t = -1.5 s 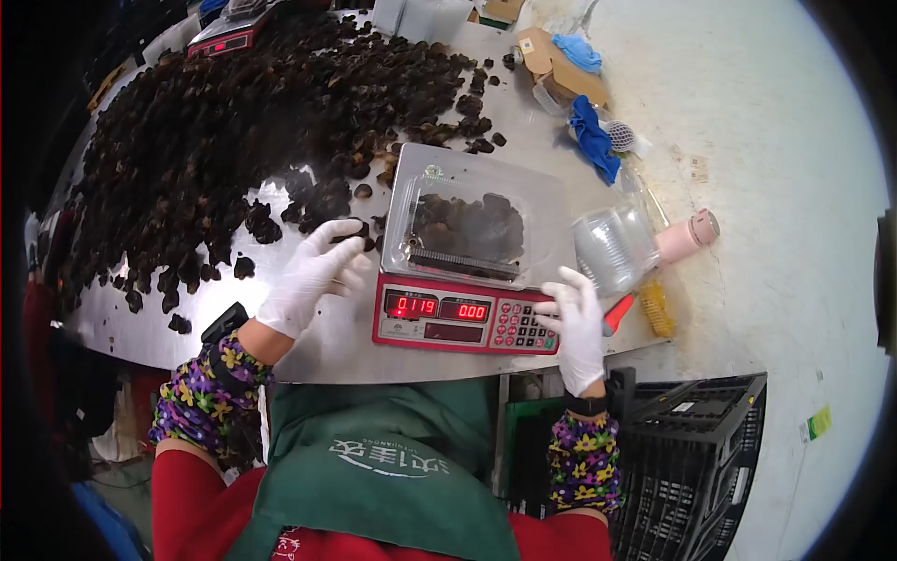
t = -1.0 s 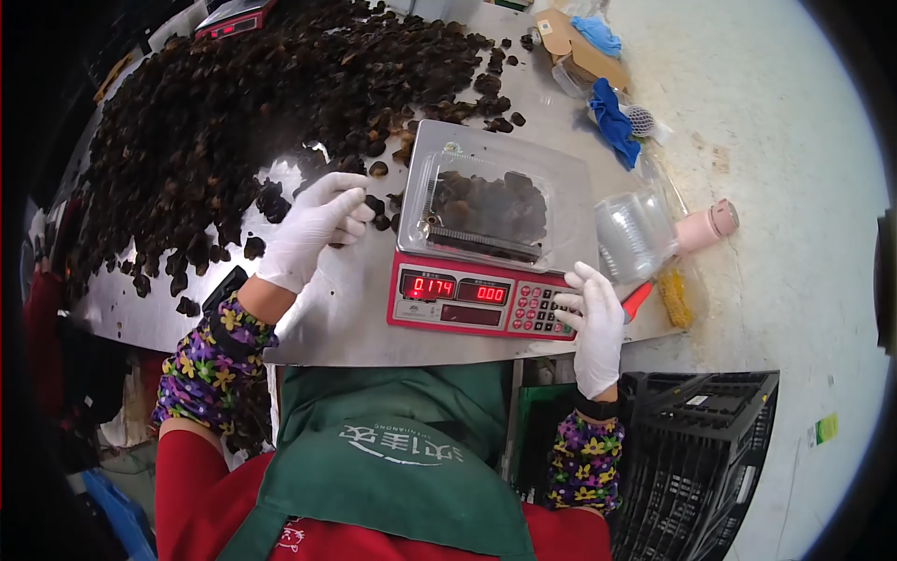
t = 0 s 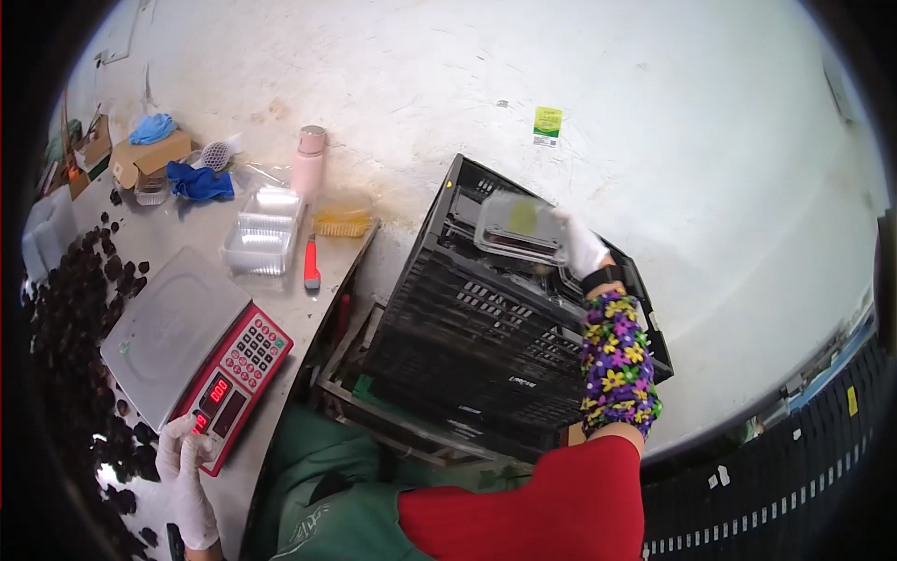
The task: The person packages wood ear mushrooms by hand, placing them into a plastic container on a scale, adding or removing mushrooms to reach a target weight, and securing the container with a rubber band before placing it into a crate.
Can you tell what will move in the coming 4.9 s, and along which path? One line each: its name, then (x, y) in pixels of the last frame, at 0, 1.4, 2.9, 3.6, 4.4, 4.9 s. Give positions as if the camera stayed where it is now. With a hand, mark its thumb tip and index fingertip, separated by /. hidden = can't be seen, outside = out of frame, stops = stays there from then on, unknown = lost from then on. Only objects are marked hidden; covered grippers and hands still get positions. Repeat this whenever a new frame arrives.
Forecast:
clear plastic container of mushrooms: (521, 229) (501, 267) (526, 254) (415, 123) (153, 345) (144, 365)
left hand: (190, 435)/(192, 422) (195, 429)/(200, 422) (198, 448)/(202, 439) (169, 456)/(171, 442) (177, 429)/(144, 390) unknown
right hand: (548, 211)/(534, 218) (543, 265)/(537, 269) (547, 263)/(543, 272) (517, 151)/(504, 140) (348, 224)/(343, 220) unknown

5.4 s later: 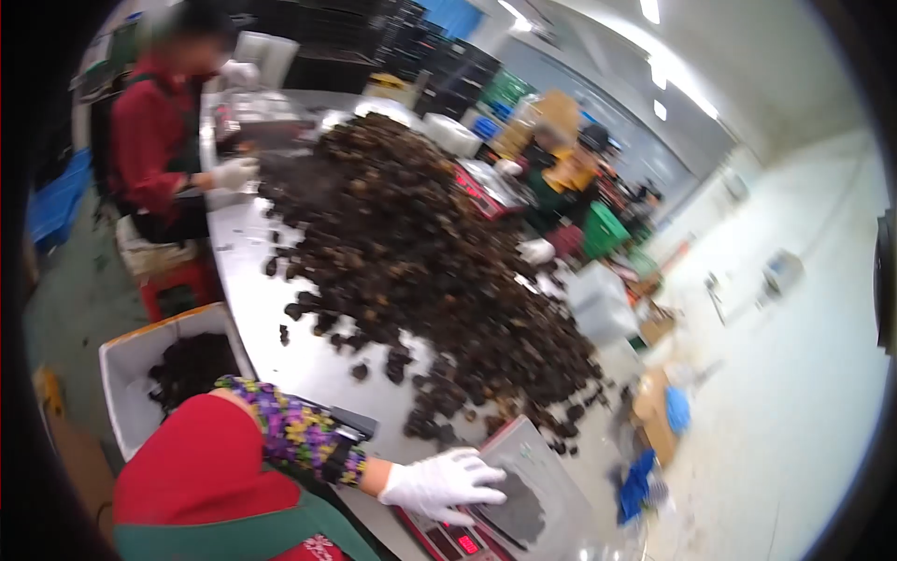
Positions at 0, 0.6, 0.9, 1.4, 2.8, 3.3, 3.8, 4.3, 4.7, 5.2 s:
clear plastic container of mushrooms: (513, 502) (519, 504) (541, 512) (541, 512) (472, 489) (388, 522) (374, 516) (394, 504) hidden hidden
yellow rubber band: hidden hidden (588, 515) (582, 516) (511, 487) (405, 520) (388, 515) (411, 508) hidden hidden
left hand: (468, 521)/(503, 497) (470, 524)/(502, 497) (567, 472)/(574, 464) (574, 499)/(565, 507) (507, 455)/(500, 451) (419, 460)/(413, 467) (394, 459)/(392, 466) (412, 484)/(429, 474) (468, 534)/(472, 534) (432, 494)/(436, 500)
right hand: (628, 549)/(626, 551) outside (600, 508)/(600, 509) (624, 520)/(620, 516) (517, 526)/(521, 520) (455, 534)/(459, 529) (430, 542)/(427, 529) (414, 530)/(446, 509) unknown

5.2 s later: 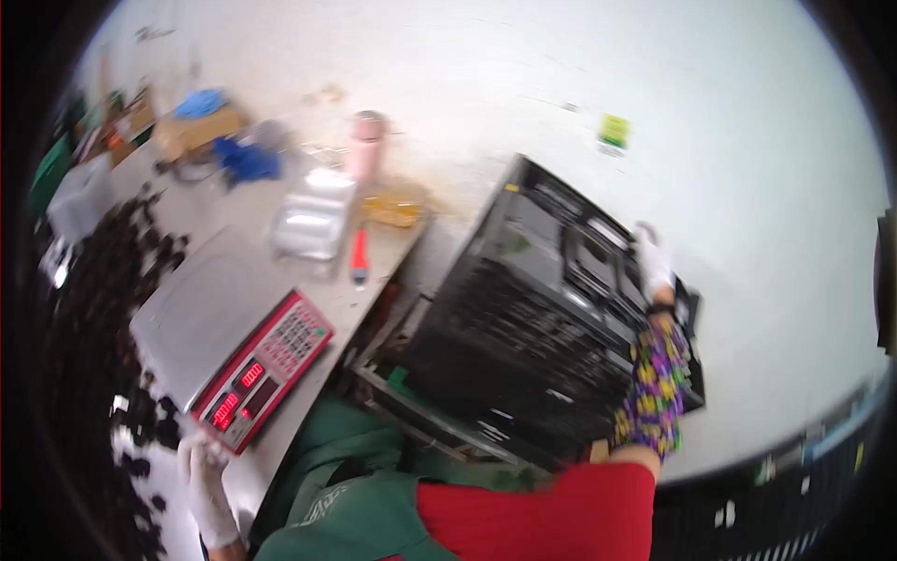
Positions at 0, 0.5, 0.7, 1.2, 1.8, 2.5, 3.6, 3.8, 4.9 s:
clear plastic clamshell container: hidden (236, 236) (236, 236) (255, 238) (300, 217) (305, 214) (306, 146) (205, 292) (176, 333)
handful of wood ear mushrooms: hidden hidden hidden hidden hidden hidden hidden (138, 423) (167, 463)
left hand: (194, 445)/(201, 438) (184, 481)/(183, 473) (190, 487)/(187, 480) (189, 497)/(188, 496) (192, 500)/(186, 495) (190, 499)/(184, 494) (188, 494)/(181, 489) (182, 427)/(151, 403) (177, 466)/(164, 454)
right hand: (638, 232)/(635, 226) (145, 523)/(115, 507) unknown

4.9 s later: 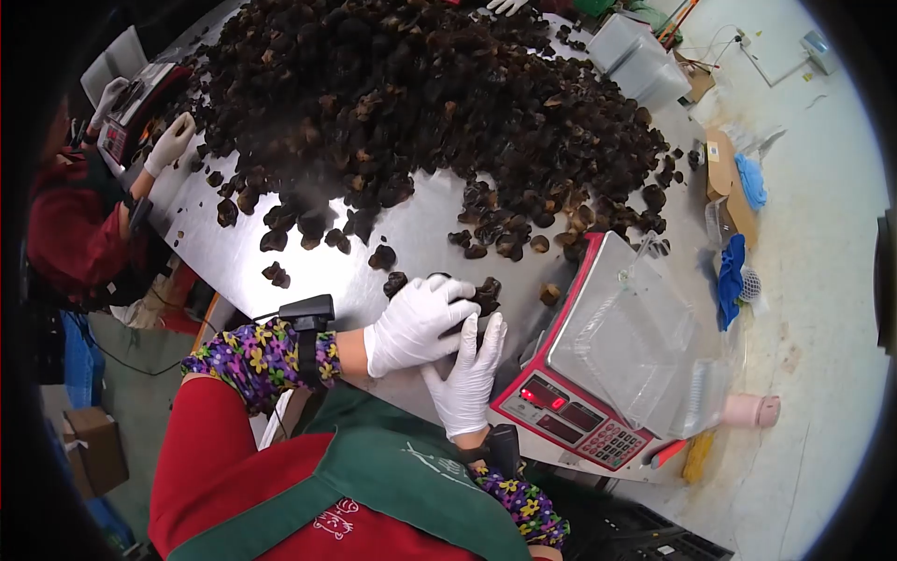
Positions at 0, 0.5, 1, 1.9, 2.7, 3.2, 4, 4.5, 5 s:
handful of wood ear mushrooms: (455, 295) (451, 300) (445, 304) (434, 301) stops
left hand: (461, 320)/(473, 303) (498, 250)/(509, 224) (412, 314)/(419, 274) (357, 362)/(340, 297) (393, 247)/(394, 240) (386, 245)/(391, 223) (405, 187)/(412, 181) (447, 238)/(449, 205) (407, 220)/(409, 180)

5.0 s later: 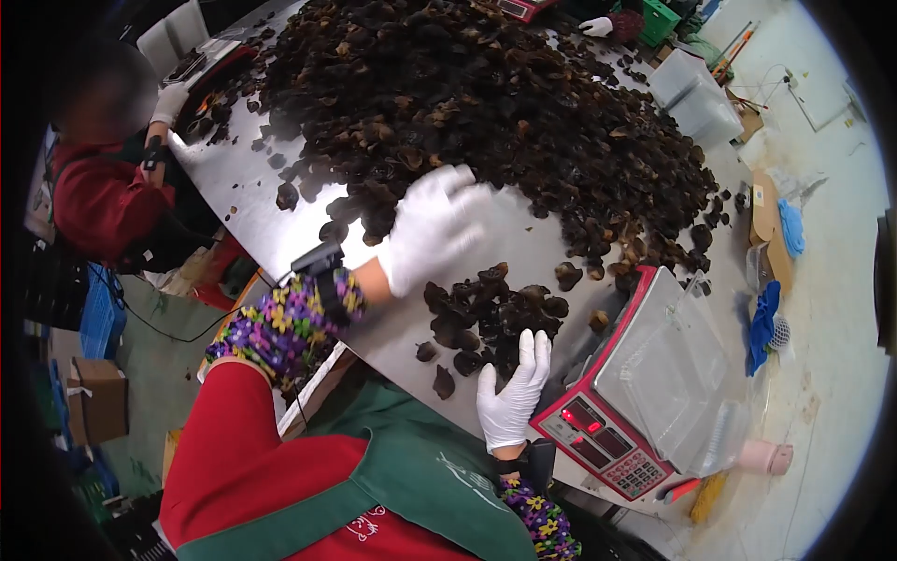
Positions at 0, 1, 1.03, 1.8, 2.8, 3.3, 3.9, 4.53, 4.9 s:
handful of wood ear mushrooms: (495, 314) (495, 314) (495, 314) (506, 314) (501, 308) (501, 301) (497, 325) (674, 377) (689, 401)
left hand: (477, 230)/(485, 192) (451, 235)/(462, 207) (455, 234)/(468, 203) (558, 290)/(579, 253) (447, 375)/(450, 299) (482, 316)/(488, 241) (507, 310)/(511, 303) (711, 337)/(713, 334) (707, 379)/(710, 364)
right hand: (490, 368)/(528, 332) (495, 369)/(526, 332) (495, 369)/(526, 332) (496, 367)/(529, 332) (474, 389)/(543, 356) (459, 355)/(540, 312) (470, 346)/(512, 307) (642, 368)/(720, 342) (653, 409)/(719, 375)

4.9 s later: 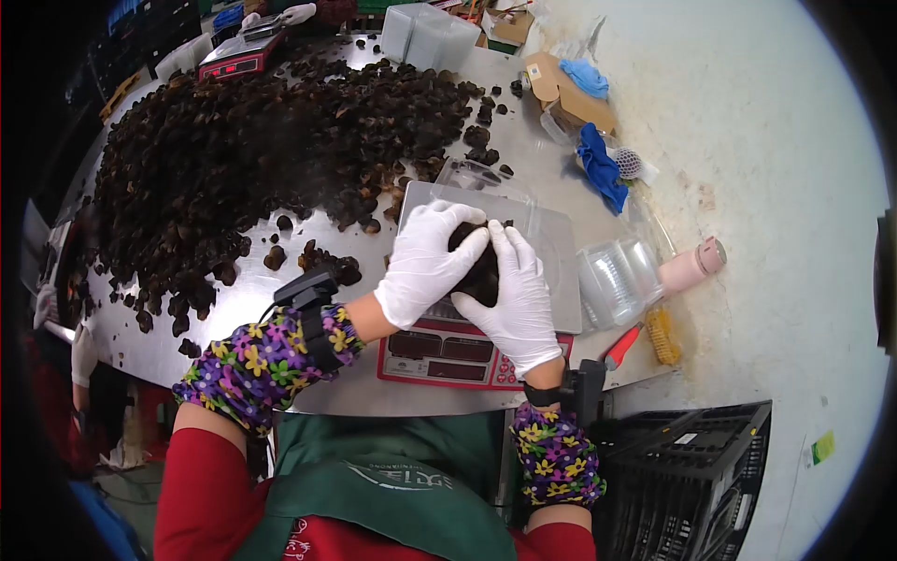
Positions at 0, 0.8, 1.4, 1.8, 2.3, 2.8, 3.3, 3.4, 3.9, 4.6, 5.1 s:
brown wood ear mushroom piece: hidden hidden hidden hidden hidden (486, 216) (421, 277) (410, 287) (378, 318) (205, 408) hidden
left hand: (477, 233)/(476, 220) (474, 285)/(488, 223) (479, 236)/(483, 227) (473, 240)/(479, 230) (471, 228)/(483, 225) (484, 227)/(485, 211) (400, 267)/(416, 258) (386, 279)/(397, 272) (368, 337)/(363, 325) (216, 407)/(196, 389) (326, 335)/(324, 326)
right hand: (459, 295)/(498, 223) (487, 281)/(502, 234) (510, 279)/(517, 249) (519, 283)/(523, 255) (525, 294)/(528, 267) (529, 307)/(533, 282) (444, 320)/(442, 309) (425, 320)/(424, 313) (387, 329)/(393, 329) (442, 356)/(437, 355) (557, 357)/(546, 357)

